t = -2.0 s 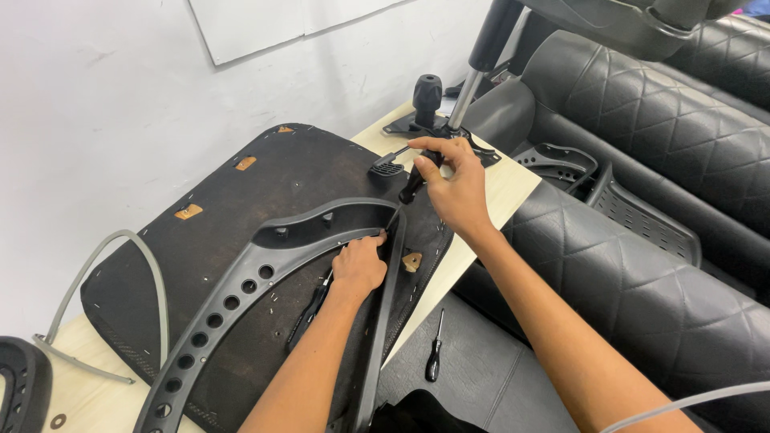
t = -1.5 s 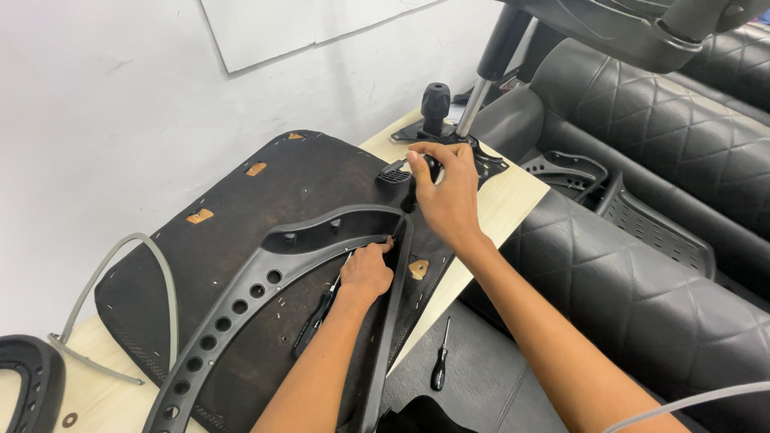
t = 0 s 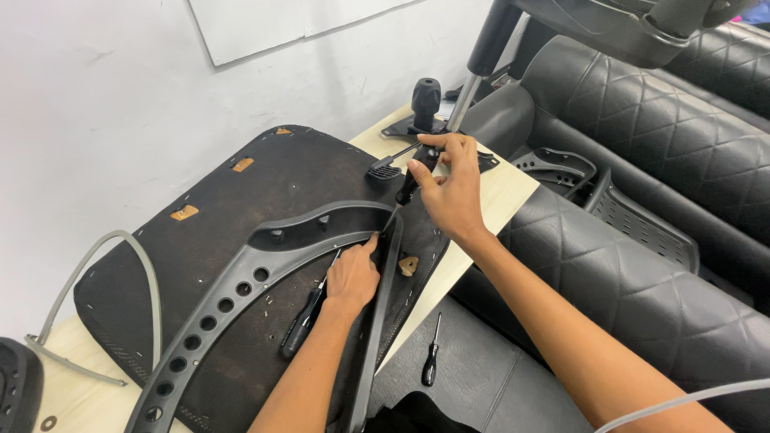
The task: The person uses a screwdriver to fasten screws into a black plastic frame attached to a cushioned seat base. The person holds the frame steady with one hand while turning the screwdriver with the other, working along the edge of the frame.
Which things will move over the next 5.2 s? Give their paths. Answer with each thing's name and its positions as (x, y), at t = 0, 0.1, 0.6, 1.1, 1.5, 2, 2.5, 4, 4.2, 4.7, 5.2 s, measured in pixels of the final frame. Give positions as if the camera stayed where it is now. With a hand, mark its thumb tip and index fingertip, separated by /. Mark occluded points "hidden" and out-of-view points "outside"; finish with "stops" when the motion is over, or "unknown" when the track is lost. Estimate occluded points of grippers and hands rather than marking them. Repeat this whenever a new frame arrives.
left hand: (367, 265)/(373, 232) (367, 263)/(376, 232) (370, 268)/(382, 234) (368, 265)/(378, 233) (367, 265)/(379, 232) (365, 272)/(380, 235) (369, 272)/(381, 236) (366, 285)/(380, 236) (364, 287)/(378, 235) (364, 284)/(377, 235) (368, 281)/(377, 233)
right hand: (413, 166)/(420, 142) (420, 164)/(414, 140) (420, 153)/(418, 129) (411, 153)/(396, 131) (406, 150)/(402, 130) (417, 150)/(405, 135) (403, 152)/(389, 135) (406, 129)/(393, 159) (406, 130)/(398, 166) (437, 143)/(427, 168) (413, 163)/(447, 197)

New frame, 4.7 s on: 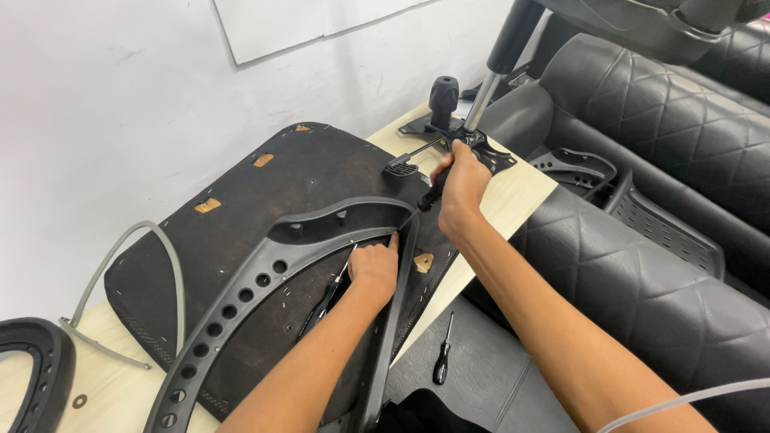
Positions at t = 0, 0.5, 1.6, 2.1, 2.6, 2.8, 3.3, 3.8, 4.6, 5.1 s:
large black-handled screwdriver: (433, 194) (434, 192) (433, 180) (421, 185) (415, 186) (421, 180) (434, 182) (436, 184) (426, 194) (415, 190)
left hand: (377, 278)/(391, 230) (382, 275)/(391, 228) (381, 277)/(393, 230) (380, 273)/(390, 227) (379, 269)/(392, 225) (380, 268)/(391, 224) (381, 272)/(393, 224) (383, 259)/(388, 226) (382, 267)/(393, 232) (383, 265)/(395, 229)
right hand: (454, 138)/(443, 163) (429, 157)/(463, 192) (440, 151)/(450, 141) (424, 154)/(431, 138) (417, 150)/(414, 143) (439, 144)/(423, 124) (435, 161)/(439, 139) (436, 163)/(439, 144) (440, 126)/(445, 163) (407, 139)/(417, 171)

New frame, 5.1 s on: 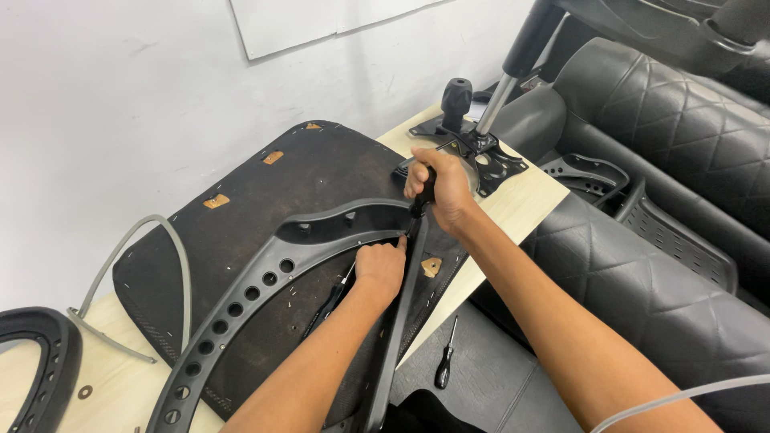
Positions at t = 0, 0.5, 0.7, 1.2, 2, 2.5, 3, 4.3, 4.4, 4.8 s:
large black-handled screwdriver: (423, 197) (419, 200) (421, 199) (432, 194) (432, 198) (428, 199) (439, 199) (435, 187) (437, 188) (440, 192)
left hand: (388, 270)/(401, 234) (391, 266)/(401, 235) (389, 265)/(401, 234) (392, 270)/(401, 235) (429, 282)/(399, 277) (420, 297)/(400, 270) (420, 295)/(396, 262) stops
right hand: (418, 146)/(427, 178) (415, 137)/(424, 171) (435, 129)/(423, 168) (453, 127)/(438, 160) (446, 132)/(444, 166) (427, 156)/(428, 177) (457, 145)/(448, 171) (455, 115)/(434, 145) (462, 117)/(440, 147) (460, 125)/(444, 151)

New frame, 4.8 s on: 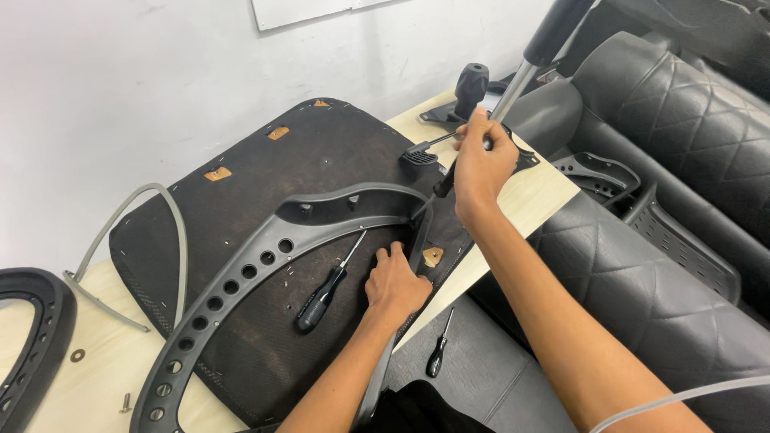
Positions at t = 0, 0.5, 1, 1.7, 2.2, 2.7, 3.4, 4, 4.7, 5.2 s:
large black-handled screwdriver: (449, 180) (444, 173) (441, 177) (443, 170) (439, 172) (434, 175) (437, 176) (433, 179) (436, 173) (428, 174)
right hand: (476, 111)/(457, 138) (456, 107)/(447, 131) (431, 140)/(460, 175) (455, 148)/(458, 124) (454, 138)/(451, 124) (436, 154)/(437, 122) (450, 143)/(451, 128) (438, 148)/(443, 132) (450, 144)/(456, 124) (435, 149)/(439, 130)

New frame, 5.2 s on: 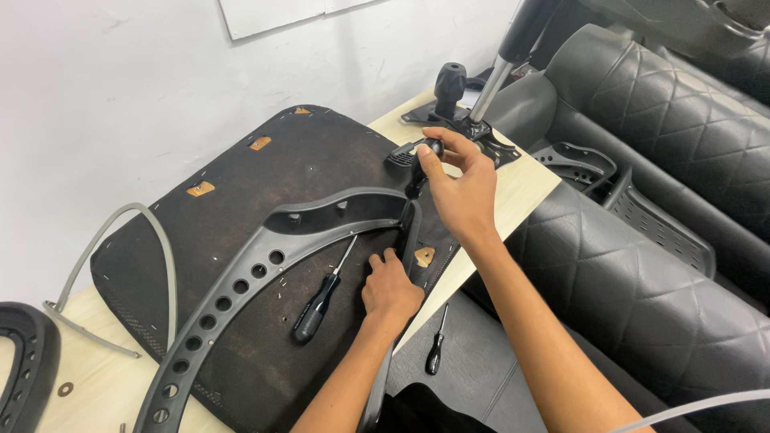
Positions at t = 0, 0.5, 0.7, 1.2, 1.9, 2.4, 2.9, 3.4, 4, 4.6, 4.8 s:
large black-handled screwdriver: (419, 178) (425, 180) (425, 179) (423, 178) (422, 182) (438, 183) (435, 182) (431, 177) (430, 177) (440, 182) (439, 180)
left hand: (412, 297)/(385, 254) (412, 291)/(387, 255) (411, 292)/(385, 254) (411, 291)/(385, 254) (419, 273)/(387, 206) (418, 274)/(384, 213) (420, 273)/(387, 216) (417, 270)/(390, 219) (417, 273)/(389, 223) (421, 252)/(389, 222) (422, 248)/(386, 220)
right hand: (425, 153)/(427, 134) (424, 149)/(434, 132) (435, 151)/(440, 123) (434, 147)/(431, 122) (435, 160)/(435, 138) (451, 163)/(451, 135) (440, 148)/(442, 137) (445, 157)/(430, 131) (449, 147)/(441, 129) (458, 143)/(451, 130) (457, 154)/(453, 131)

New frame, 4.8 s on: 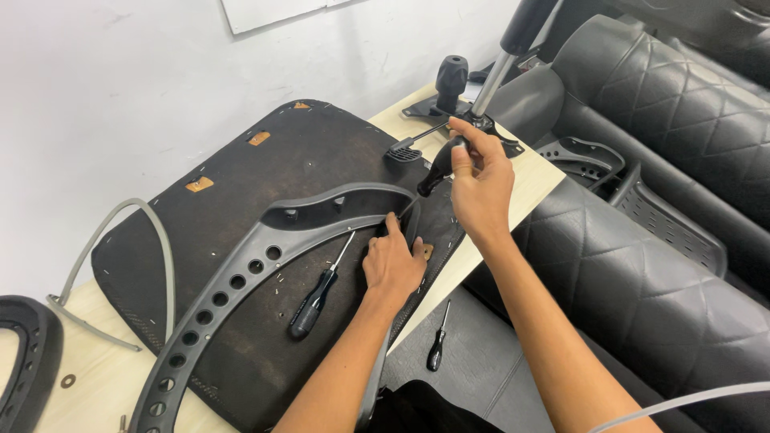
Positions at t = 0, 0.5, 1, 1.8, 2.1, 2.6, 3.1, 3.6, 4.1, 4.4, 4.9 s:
right hand: (454, 148)/(450, 124) (454, 142)/(440, 124) (455, 153)/(443, 124) (436, 144)/(439, 126) (446, 145)/(437, 117) (438, 143)/(437, 120) (437, 146)/(434, 126) (428, 155)/(426, 136) (428, 151)/(427, 127) (436, 159)/(423, 129) (442, 154)/(424, 126)

